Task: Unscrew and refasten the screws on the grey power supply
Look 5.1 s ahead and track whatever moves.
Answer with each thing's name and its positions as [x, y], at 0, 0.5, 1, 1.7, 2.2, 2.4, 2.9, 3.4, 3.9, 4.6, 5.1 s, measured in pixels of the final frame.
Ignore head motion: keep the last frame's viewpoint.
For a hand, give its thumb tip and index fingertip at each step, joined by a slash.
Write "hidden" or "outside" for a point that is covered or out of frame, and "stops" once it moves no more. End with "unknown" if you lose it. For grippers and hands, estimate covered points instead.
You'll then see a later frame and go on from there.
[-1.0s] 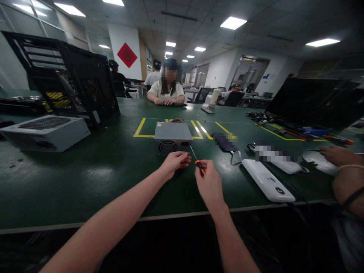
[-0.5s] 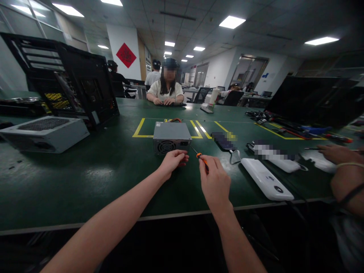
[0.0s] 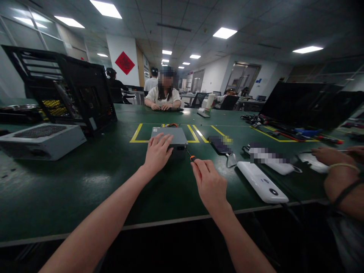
grey power supply with coloured cables: [169, 141] [165, 143] [165, 143] [167, 137] [162, 132] [163, 135] [166, 137] [167, 138] [165, 138] stops
orange and black screwdriver: [194, 160] [192, 163] [189, 166] [193, 162] [191, 161] [191, 161] [188, 162] [192, 164] [189, 162] [184, 168] [186, 167]
left hand: [171, 148]/[174, 138] [164, 151]/[169, 141] [163, 151]/[167, 142] [163, 148]/[168, 139] [160, 146]/[166, 137] [161, 147]/[166, 139] [163, 148]/[167, 140] [162, 149]/[167, 140] [160, 150]/[165, 141] [167, 152]/[163, 143] [165, 153]/[164, 142]
right hand: [194, 166]/[194, 163] [191, 170]/[191, 163] [185, 173]/[186, 167] [190, 171]/[187, 171] [190, 170]/[188, 167] [191, 172]/[188, 168] [187, 174]/[183, 171] [187, 174]/[191, 170] [188, 177]/[186, 171] [181, 185]/[182, 173] [183, 182]/[182, 175]

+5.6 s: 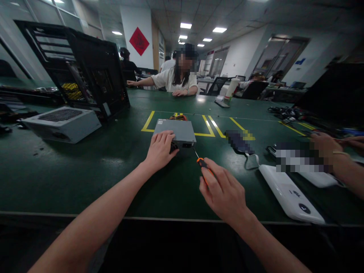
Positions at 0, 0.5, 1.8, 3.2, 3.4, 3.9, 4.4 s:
orange and black screwdriver: [203, 165] [200, 167] [204, 167] [191, 176] [180, 144] [178, 154] [193, 172]
left hand: [176, 149]/[176, 137] [176, 149]/[176, 137] [177, 149]/[177, 136] [193, 175]/[196, 169] [183, 156]/[182, 155] [178, 152]/[181, 146] [184, 163]/[186, 155]
right hand: [202, 177]/[201, 169] [200, 178]/[196, 171] [201, 179]/[199, 174] [191, 177]/[191, 167] [217, 135]/[217, 128] [229, 127]/[228, 119] [197, 184]/[192, 177]

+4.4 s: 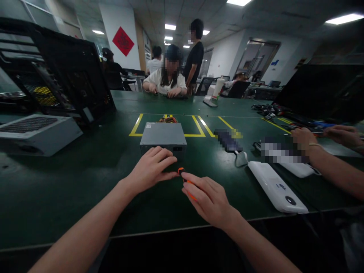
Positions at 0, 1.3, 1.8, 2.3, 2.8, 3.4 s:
orange and black screwdriver: [184, 178] [196, 171] [195, 172] [202, 172] [205, 171] [196, 175]
left hand: [175, 169]/[176, 161] [167, 152]/[170, 140] [168, 153]/[171, 140] [170, 153]/[173, 140] [182, 152]/[178, 138] [182, 150]/[178, 139]
right hand: [189, 191]/[183, 186] [196, 183]/[196, 183] [193, 185]/[191, 181] [198, 180]/[202, 176] [203, 176]/[207, 173] [195, 186]/[193, 181]

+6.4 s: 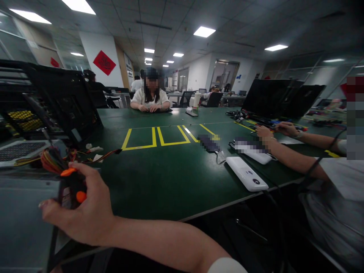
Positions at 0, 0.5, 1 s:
grey power supply with coloured cables: [28, 216] [49, 202] [135, 197]
orange and black screwdriver: [69, 182] [105, 163] [167, 167]
right hand: [41, 205]/[73, 161] [86, 174]/[103, 160] [157, 174]/[162, 162]

